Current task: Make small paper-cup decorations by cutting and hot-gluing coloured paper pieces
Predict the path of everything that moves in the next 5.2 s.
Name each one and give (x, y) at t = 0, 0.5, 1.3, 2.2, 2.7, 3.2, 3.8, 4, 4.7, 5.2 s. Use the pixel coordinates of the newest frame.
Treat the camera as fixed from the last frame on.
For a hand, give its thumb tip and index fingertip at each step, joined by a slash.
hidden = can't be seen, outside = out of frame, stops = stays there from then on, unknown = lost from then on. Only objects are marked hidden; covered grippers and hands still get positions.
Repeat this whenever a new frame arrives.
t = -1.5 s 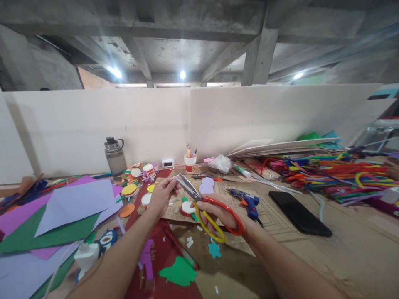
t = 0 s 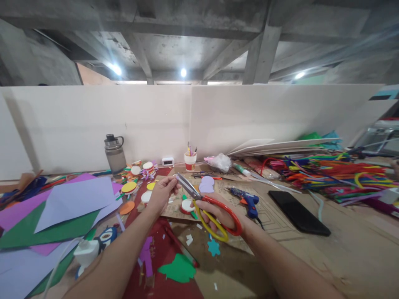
scissors with red and yellow handles: (203, 204) (203, 204) (204, 204) (211, 208) (225, 214) stops
small lilac paper strip: (176, 177) (175, 176) (175, 177) (171, 175) (177, 185) (175, 187) (179, 188) (179, 187) (181, 184) (185, 186)
left hand: (179, 179)/(179, 181) (179, 179)/(179, 181) (179, 179)/(179, 181) (172, 175)/(173, 175) (177, 179)/(178, 180) (176, 178)/(179, 178) (180, 179)/(179, 186) (181, 179)/(181, 184) (184, 180)/(182, 186) (186, 183)/(186, 183)
right hand: (196, 201)/(203, 213) (195, 202)/(203, 214) (196, 202)/(202, 212) (214, 211)/(212, 203) (188, 194)/(177, 191) (178, 199)/(174, 200) (180, 199)/(178, 200) (180, 200)/(178, 200) (182, 195)/(181, 195) (185, 190)/(184, 191)

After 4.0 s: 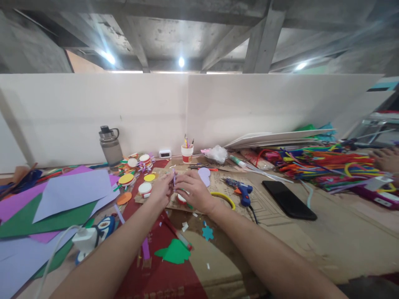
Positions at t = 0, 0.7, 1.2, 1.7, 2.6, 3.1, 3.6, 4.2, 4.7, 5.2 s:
small lilac paper strip: (175, 178) (176, 175) (180, 177) (182, 177) (181, 177) (182, 179) (181, 179) (183, 180) stops
left hand: (177, 170)/(176, 175) (180, 171)/(178, 177) (182, 174)/(181, 174) (183, 176)/(184, 176) (180, 173)/(181, 175) (185, 175)/(186, 176) (185, 176)/(187, 177) (187, 176)/(189, 177) (185, 177)/(189, 177) (187, 180)/(190, 178)
right hand: (175, 190)/(173, 190) (177, 185)/(176, 186) (180, 181)/(180, 182) (181, 178)/(182, 181) (181, 180)/(182, 181) (182, 178)/(183, 181) (184, 175)/(184, 178) (186, 175)/(187, 176) (186, 175)/(187, 170) (187, 173)/(190, 176)

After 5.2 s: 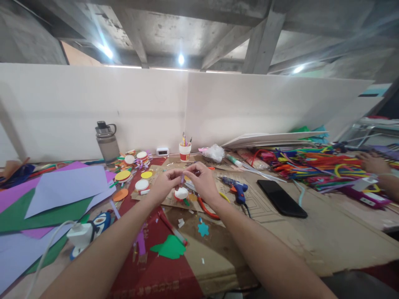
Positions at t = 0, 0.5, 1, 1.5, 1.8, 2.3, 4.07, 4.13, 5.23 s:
scissors with red and yellow handles: (207, 199) (207, 199) (207, 199) (207, 199) (207, 199) (207, 199) hidden hidden (198, 190)
small lilac paper strip: (182, 178) (182, 177) (182, 172) (175, 170) (173, 169) (172, 166) (161, 172) (161, 173) (167, 174)
left hand: (184, 178)/(187, 176) (181, 174)/(182, 174) (181, 173)/(180, 172) (177, 171)/(175, 169) (176, 170)/(174, 169) (176, 168)/(173, 167) (167, 174)/(162, 173) (166, 174)/(163, 173) (171, 177)/(168, 175)

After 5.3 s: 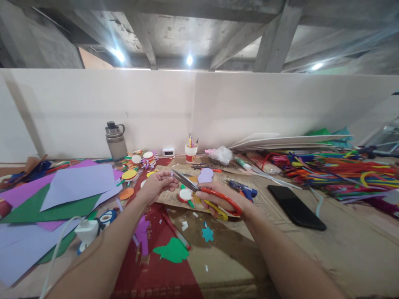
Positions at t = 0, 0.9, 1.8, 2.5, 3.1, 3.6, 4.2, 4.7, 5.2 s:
scissors with red and yellow handles: (203, 194) (202, 194) (211, 192) (216, 203) (222, 210) stops
small lilac paper strip: (172, 174) (171, 176) (173, 189) (174, 202) hidden hidden (176, 206) stops
paper-cup drum with green stick: (185, 195) (185, 195) (185, 195) (185, 195) (187, 195) (188, 187) (169, 177) (173, 180) (175, 182)
red pen: (176, 232) (176, 232) (176, 232) (176, 232) (176, 232) (176, 232) (176, 232) (173, 245) (206, 207)
large green paper scrap: (172, 251) (172, 251) (172, 251) (172, 251) (172, 251) (172, 251) (172, 251) (165, 254) (156, 257)
left hand: (176, 178)/(173, 176) (176, 181)/(173, 182) (177, 187)/(174, 187) (182, 200)/(176, 196) (178, 199)/(177, 197) (184, 177)/(186, 186) (170, 170)/(173, 172) (179, 174)/(175, 169) (180, 178)/(179, 173)
right hand: (197, 195)/(204, 202) (194, 195)/(205, 204) (201, 188)/(209, 192) (203, 193)/(206, 190) (183, 200)/(186, 188) (186, 192)/(188, 175) (181, 204)/(176, 206) (174, 227)/(169, 226) (189, 207)/(186, 205)

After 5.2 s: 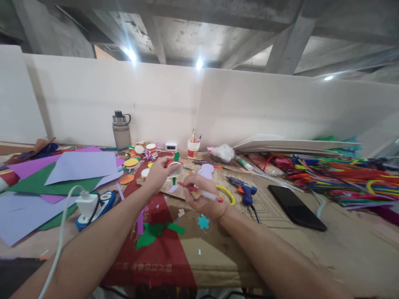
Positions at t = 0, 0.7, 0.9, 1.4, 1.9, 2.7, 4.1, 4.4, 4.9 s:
paper-cup drum with green stick: (175, 169) (183, 175) (184, 175) (185, 178) stops
red pen: (203, 193) (216, 176) (217, 176) (213, 180) (210, 180) stops
left hand: (180, 164)/(180, 161) (189, 171)/(190, 163) (190, 171)/(190, 163) (191, 171)/(191, 166) (190, 172)/(193, 164) (192, 173)/(191, 162) stops
right hand: (186, 190)/(183, 187) (198, 170)/(197, 164) (199, 169)/(199, 165) (196, 170)/(196, 166) (194, 171)/(193, 168) (194, 172)/(192, 168) stops

